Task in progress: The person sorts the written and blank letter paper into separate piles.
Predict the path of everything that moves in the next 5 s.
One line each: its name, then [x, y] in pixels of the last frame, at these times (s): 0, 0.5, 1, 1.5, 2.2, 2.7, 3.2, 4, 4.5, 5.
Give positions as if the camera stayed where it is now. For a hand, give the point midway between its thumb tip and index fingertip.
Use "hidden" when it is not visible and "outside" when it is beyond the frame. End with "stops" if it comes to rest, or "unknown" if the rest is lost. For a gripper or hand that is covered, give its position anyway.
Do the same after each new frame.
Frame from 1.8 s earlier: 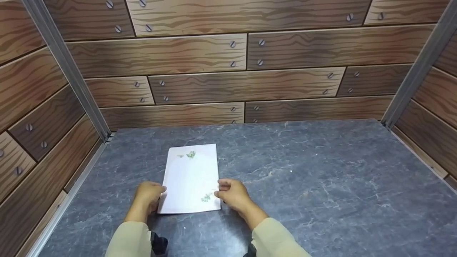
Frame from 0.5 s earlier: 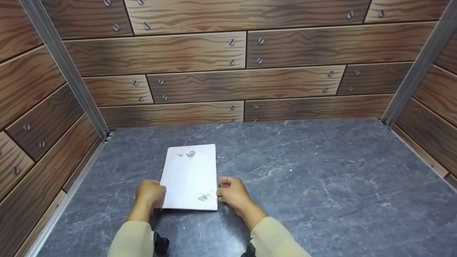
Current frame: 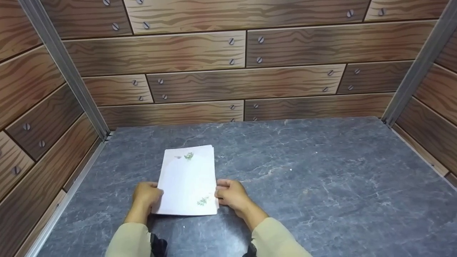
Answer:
stack of white letter paper: [187, 181] [187, 178] [188, 184] [186, 190] [185, 203] [184, 210] [184, 214] stops
left hand: [166, 191] [168, 193] [167, 193] [164, 197] [163, 212] [161, 219] [161, 223] [160, 213] stops
right hand: [224, 189] [227, 187] [222, 192] [220, 198] [221, 212] [219, 221] [220, 225] [222, 204] [220, 199] [221, 199]

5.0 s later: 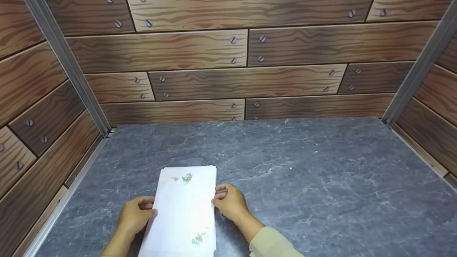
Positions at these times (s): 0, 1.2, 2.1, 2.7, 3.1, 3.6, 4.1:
white floral letter sheet: [184, 211] [183, 210] [183, 209] [184, 204] [188, 203] [204, 199] [227, 199]
left hand: [163, 207] [165, 206] [164, 207] [164, 203] [168, 200] [182, 193] [204, 193]
right hand: [221, 196] [220, 197] [220, 197] [222, 193] [225, 187] [241, 184] [260, 184]

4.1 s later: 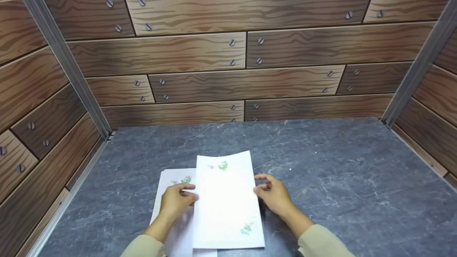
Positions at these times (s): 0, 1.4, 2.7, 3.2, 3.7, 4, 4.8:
white floral letter sheet: [226, 200] [252, 210] stops
white floral letter sheet: [179, 221] [179, 221] [179, 221] [179, 221] [179, 221] [179, 221] [180, 210]
left hand: [203, 194] [228, 203] [194, 189] [170, 193] [166, 198] stops
right hand: [260, 185] [284, 192] [262, 179] [239, 181] [230, 188] [226, 190] [224, 191]

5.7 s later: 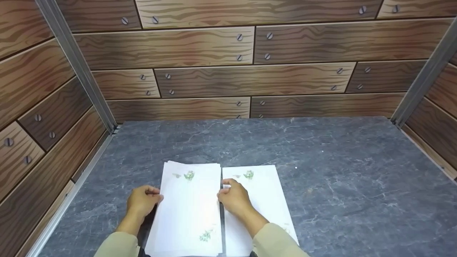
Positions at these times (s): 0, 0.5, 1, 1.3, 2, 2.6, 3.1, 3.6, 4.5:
white floral letter sheet: [189, 208] [187, 209] [187, 208] [194, 203] [225, 201] [247, 204] [255, 208] stops
left hand: [170, 196] [169, 197] [168, 194] [173, 189] [201, 186] [222, 187] [230, 192] stops
right hand: [228, 190] [226, 190] [225, 190] [231, 186] [260, 184] [280, 185] [288, 189] stops

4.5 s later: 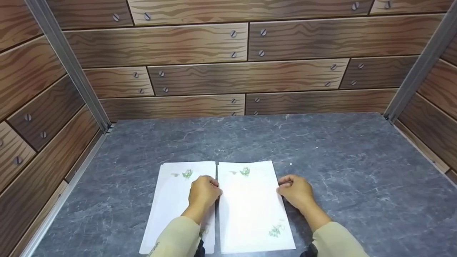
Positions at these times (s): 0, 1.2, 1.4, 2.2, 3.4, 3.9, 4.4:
left hand: [225, 191] [192, 177] [177, 178] [166, 195] [165, 198] stops
right hand: [284, 187] [265, 168] [255, 167] [226, 179] [222, 184] [222, 185] [218, 188]

